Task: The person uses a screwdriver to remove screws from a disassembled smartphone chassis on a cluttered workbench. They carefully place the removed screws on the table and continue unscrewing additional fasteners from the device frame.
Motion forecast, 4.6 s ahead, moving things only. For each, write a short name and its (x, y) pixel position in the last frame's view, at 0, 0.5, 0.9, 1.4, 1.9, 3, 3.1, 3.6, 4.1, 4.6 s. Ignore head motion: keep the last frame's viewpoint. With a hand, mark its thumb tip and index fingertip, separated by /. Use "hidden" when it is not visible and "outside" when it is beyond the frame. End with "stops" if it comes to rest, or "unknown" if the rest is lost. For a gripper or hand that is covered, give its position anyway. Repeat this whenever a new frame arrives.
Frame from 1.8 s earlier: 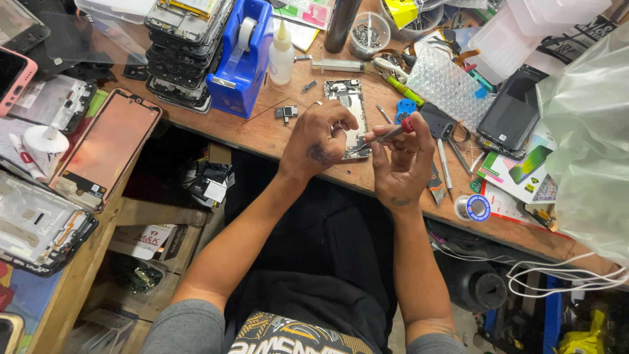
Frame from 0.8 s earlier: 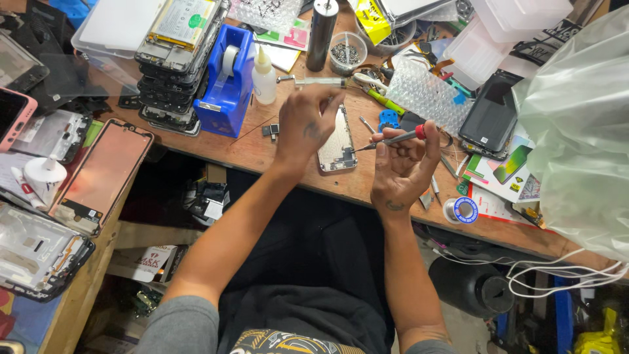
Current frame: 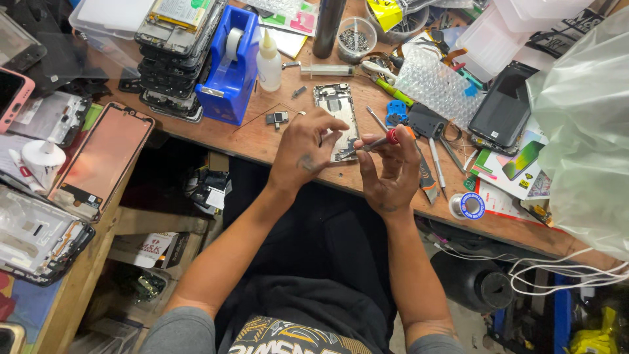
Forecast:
precision screwdriver with red cap: (376, 143) (365, 143) (352, 146) (356, 149) (354, 146) (378, 140) (381, 140) (394, 136) (406, 137) (405, 137)
left hand: (338, 132)/(346, 123) (334, 137)/(340, 133) (333, 137)/(339, 132) (334, 137)/(340, 131) (335, 138)/(339, 132) (330, 139)/(340, 134) (330, 143)/(340, 138) (351, 156)/(346, 153) (363, 39)/(363, 33) (356, 99)/(356, 91)
right hand: (361, 153)/(400, 126) (351, 155)/(382, 128) (340, 154)/(365, 134) (347, 156)/(366, 135) (350, 158)/(366, 130) (367, 151)/(405, 122) (371, 150)/(410, 123) (383, 144)/(431, 120) (391, 144)/(440, 120) (393, 145)/(441, 122)

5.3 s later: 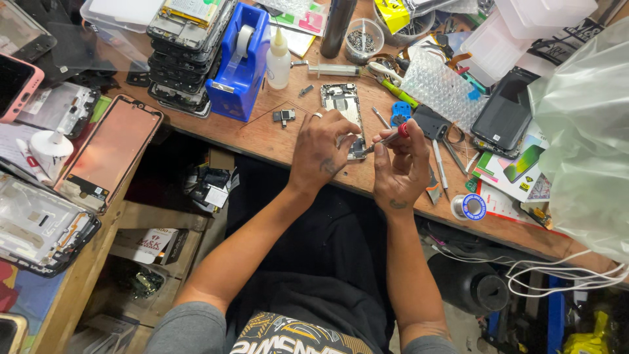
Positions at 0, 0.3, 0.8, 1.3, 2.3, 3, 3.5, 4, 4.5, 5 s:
precision screwdriver with red cap: (388, 139) (389, 138) (378, 144) (380, 146) (386, 138) (402, 133) (409, 133) (424, 138) (418, 139) (399, 141)
left hand: (356, 138)/(358, 133) (355, 138)/(357, 133) (356, 137)/(356, 132) (353, 137)/(356, 133) (352, 133)/(355, 130) (342, 150)/(356, 146) (364, 156)/(359, 152) (375, 48)/(374, 46) (360, 90)/(363, 81) (336, 131)/(343, 124)
right hand: (379, 146)/(414, 120) (379, 146)/(415, 121) (362, 151)/(391, 130) (370, 149)/(393, 129) (376, 146)/(408, 119) (384, 143)/(436, 119) (392, 140)/(451, 120) (403, 143)/(468, 124) (399, 144)/(459, 125) (383, 148)/(429, 125)

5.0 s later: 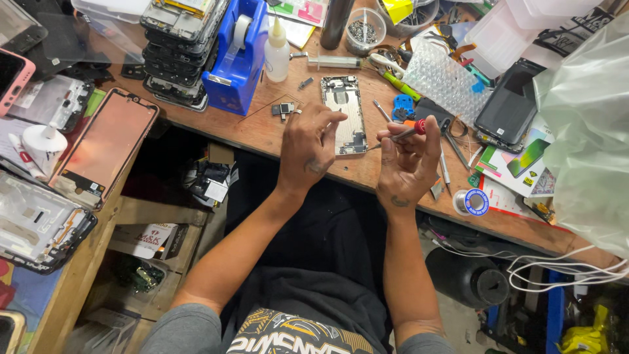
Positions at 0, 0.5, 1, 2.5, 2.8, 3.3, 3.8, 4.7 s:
precision screwdriver with red cap: (401, 135) (391, 137) (373, 137) (365, 126) (362, 129) (383, 121) (397, 120) (397, 121)
left hand: (337, 125)/(343, 117) (333, 125)/(339, 117) (334, 126)/(338, 121) (335, 127)/(340, 121) (335, 126)/(340, 121) (335, 129)/(344, 122) (347, 132)/(345, 128) (351, 116)/(358, 101)
right hand: (385, 142)/(432, 119) (375, 146)/(420, 120) (359, 147)/(391, 123) (353, 137)/(372, 109) (350, 140)/(373, 108) (366, 131)/(408, 103) (380, 126)/(431, 105) (382, 128)/(432, 102)

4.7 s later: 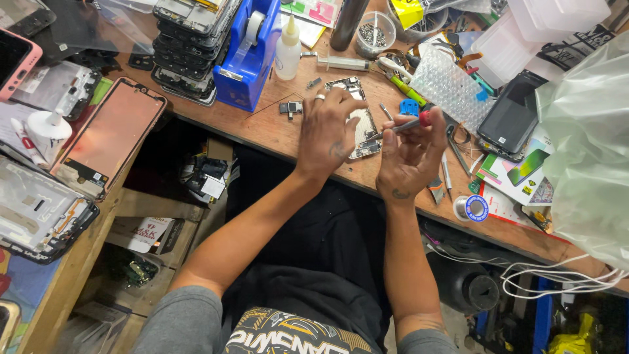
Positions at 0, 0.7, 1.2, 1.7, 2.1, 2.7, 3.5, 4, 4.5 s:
precision screwdriver with red cap: (403, 127) (382, 130) (375, 134) (376, 137) (379, 134) (381, 132) (418, 133) (424, 135) (413, 136)
left hand: (357, 119)/(365, 105) (355, 127)/(362, 114) (356, 126)/(362, 114) (347, 121)/(361, 111) (345, 121)/(361, 111) (339, 124)/(359, 114) (366, 138)/(364, 134) (385, 34)/(388, 28) (361, 114)/(372, 100)
right hand: (387, 133)/(439, 110) (369, 138)/(404, 111) (367, 142)/(385, 117) (361, 151)/(388, 124) (368, 142)/(394, 117) (367, 141)/(402, 113) (402, 138)/(455, 126) (404, 140)/(461, 124) (398, 143)/(450, 123)

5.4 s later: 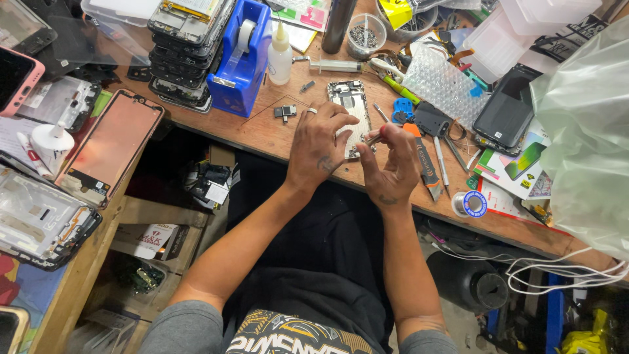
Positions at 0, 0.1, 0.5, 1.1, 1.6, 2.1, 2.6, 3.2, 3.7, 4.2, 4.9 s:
precision screwdriver with red cap: (374, 140) (370, 142) (374, 142) (374, 140) (394, 133) (410, 130) (417, 134) (421, 120) (399, 123) (391, 122) (391, 122)
left hand: (350, 134)/(356, 122) (350, 135)/(356, 121) (349, 134)/(354, 118) (345, 128)/(346, 116) (344, 125)/(346, 118) (362, 152)/(357, 144) (364, 50)/(363, 50) (349, 107)/(354, 95) (340, 136)/(340, 119) (345, 136)/(338, 133) (353, 120)/(348, 120)
right hand: (359, 147)/(388, 124) (354, 150)/(381, 128) (363, 152)/(384, 127) (359, 148)/(385, 124) (380, 143)/(422, 117) (396, 136)/(446, 119) (401, 139)/(452, 121) (405, 128)/(444, 105) (388, 137)/(390, 120) (371, 144)/(379, 142) (370, 134)/(377, 133)

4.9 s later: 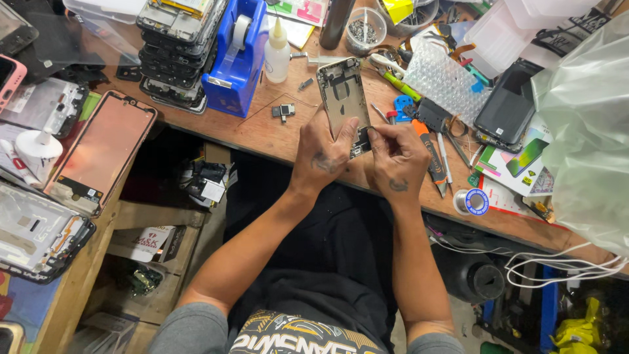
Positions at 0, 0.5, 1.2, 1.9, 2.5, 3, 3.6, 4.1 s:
right hand: (371, 132)/(377, 131) (372, 133)/(379, 132) (373, 134)/(377, 134) (372, 135)/(377, 135) (369, 137)/(376, 135) (367, 138)/(377, 127) (368, 142)/(376, 134) (366, 148)/(378, 131)

